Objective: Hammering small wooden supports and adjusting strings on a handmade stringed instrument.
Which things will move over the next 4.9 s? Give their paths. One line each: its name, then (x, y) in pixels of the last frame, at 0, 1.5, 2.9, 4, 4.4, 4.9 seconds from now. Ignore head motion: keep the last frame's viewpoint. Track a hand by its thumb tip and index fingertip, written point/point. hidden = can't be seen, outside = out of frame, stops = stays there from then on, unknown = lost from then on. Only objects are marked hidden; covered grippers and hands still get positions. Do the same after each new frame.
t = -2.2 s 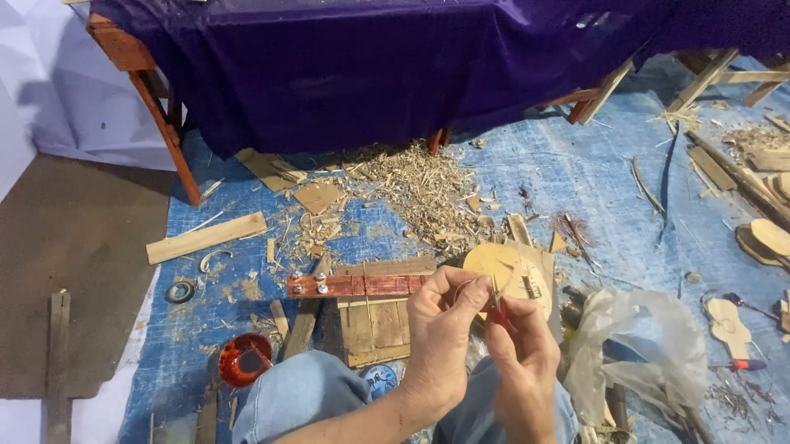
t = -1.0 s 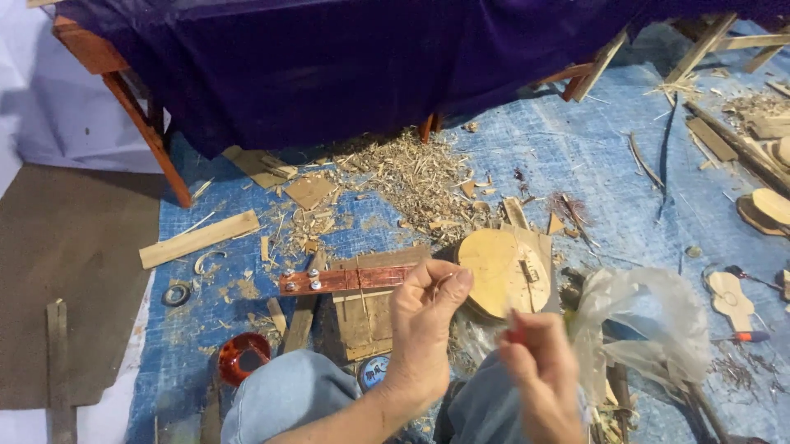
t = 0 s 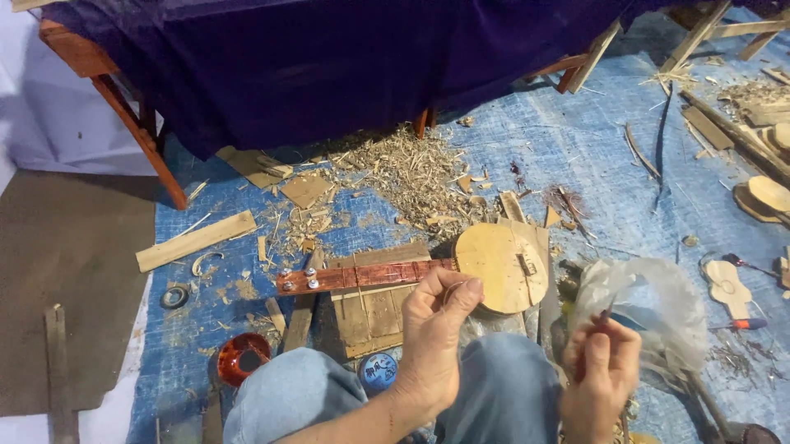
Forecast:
thin wire string: (479, 285) (490, 279) (431, 293) (442, 313) (442, 304) (449, 297)
left hand: (480, 289)/(472, 289) (480, 311)/(492, 322) (421, 292)/(428, 290) (445, 321)/(440, 295) (441, 316)/(443, 296) (431, 294)/(429, 284)
right hand: (597, 336)/(600, 323) (501, 257)/(500, 246) (438, 311)/(432, 298) (450, 314)/(450, 312) (451, 303)/(446, 290) (469, 316)/(469, 296)

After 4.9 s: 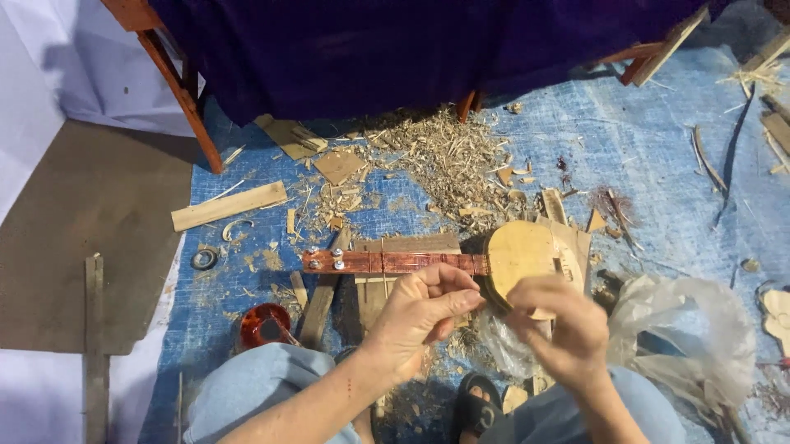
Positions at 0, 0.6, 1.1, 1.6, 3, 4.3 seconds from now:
thin wire string: (491, 301) (486, 316) (480, 330) (476, 307) (460, 303) (483, 301)
left hand: (474, 297)/(471, 285) (481, 325)/(481, 309) (485, 361)/(485, 350) (474, 323)/(471, 318) (456, 297)/(456, 290) (444, 288)/(453, 302)
right hand: (510, 323)/(514, 303) (508, 285)/(481, 236) (479, 298)/(482, 287) (482, 282)/(483, 252) (462, 326)/(464, 314) (536, 299)/(549, 281)

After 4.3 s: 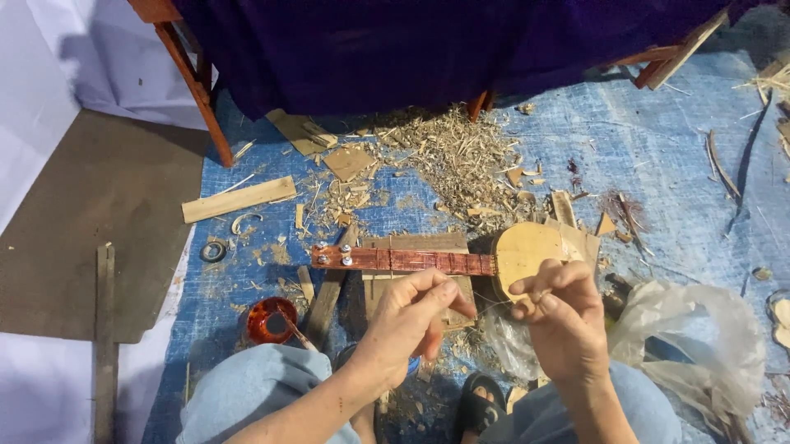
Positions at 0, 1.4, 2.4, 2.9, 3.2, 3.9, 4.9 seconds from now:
left hand: (453, 287)/(461, 301) (477, 307)/(477, 324) (478, 298)/(483, 312) (487, 312)/(491, 315) (487, 307)/(489, 309) (496, 318)/(489, 296) (481, 314)/(484, 292)
right hand: (545, 301)/(559, 283) (489, 312)/(485, 303) (505, 292)/(500, 291) (506, 293)/(502, 291) (503, 298)/(508, 274) (487, 310)/(494, 314) (495, 305)/(491, 303)

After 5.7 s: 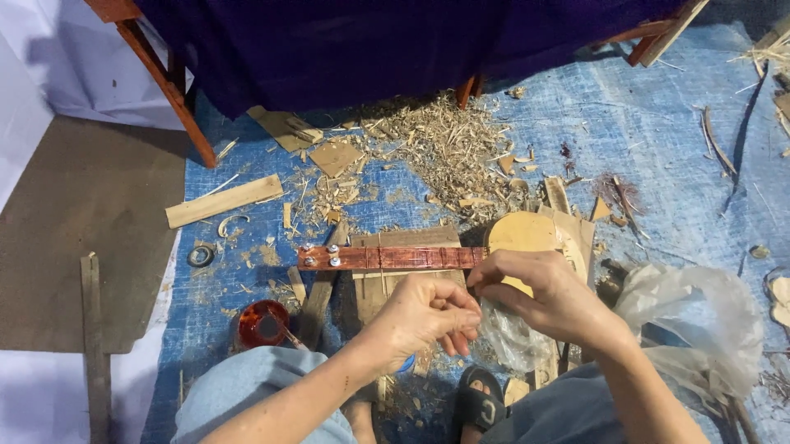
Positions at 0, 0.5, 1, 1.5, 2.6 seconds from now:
thin wire string: (478, 303) (473, 276) (452, 289) (461, 290) (463, 298)
left hand: (476, 321)/(477, 321) (445, 273)/(445, 266) (452, 276)/(451, 266) (459, 299)/(462, 300) (458, 301)/(461, 294)
right hand: (485, 300)/(477, 286) (529, 281)/(522, 285) (446, 309)/(442, 281) (460, 300)/(448, 281) (482, 312)/(482, 305)

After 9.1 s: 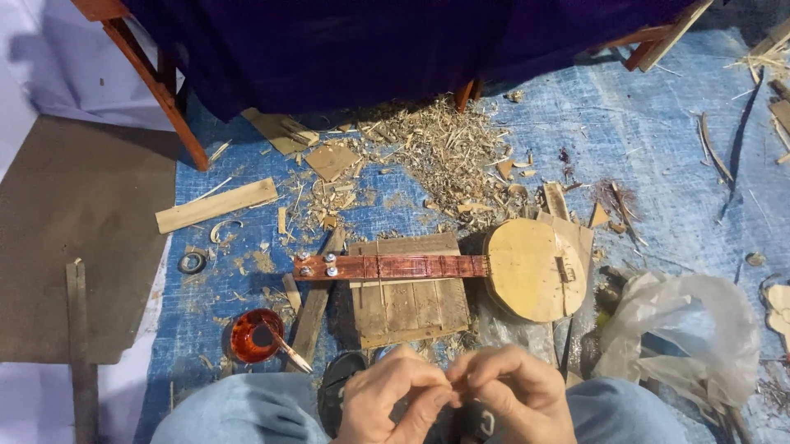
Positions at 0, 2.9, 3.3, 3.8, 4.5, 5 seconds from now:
thin wire string: (453, 390) (508, 425) (541, 346) (583, 272) (549, 301) (546, 281)
left hand: (450, 391)/(446, 391) (468, 412)/(467, 421) (491, 350)/(485, 363) (568, 265)/(570, 271) (539, 297)/(541, 299) (536, 277)/(533, 266)
right hand: (480, 387)/(478, 386) (539, 435)/(546, 434) (586, 342)/(584, 354) (594, 276)/(593, 279) (554, 304)/(555, 303) (555, 288)/(557, 260)

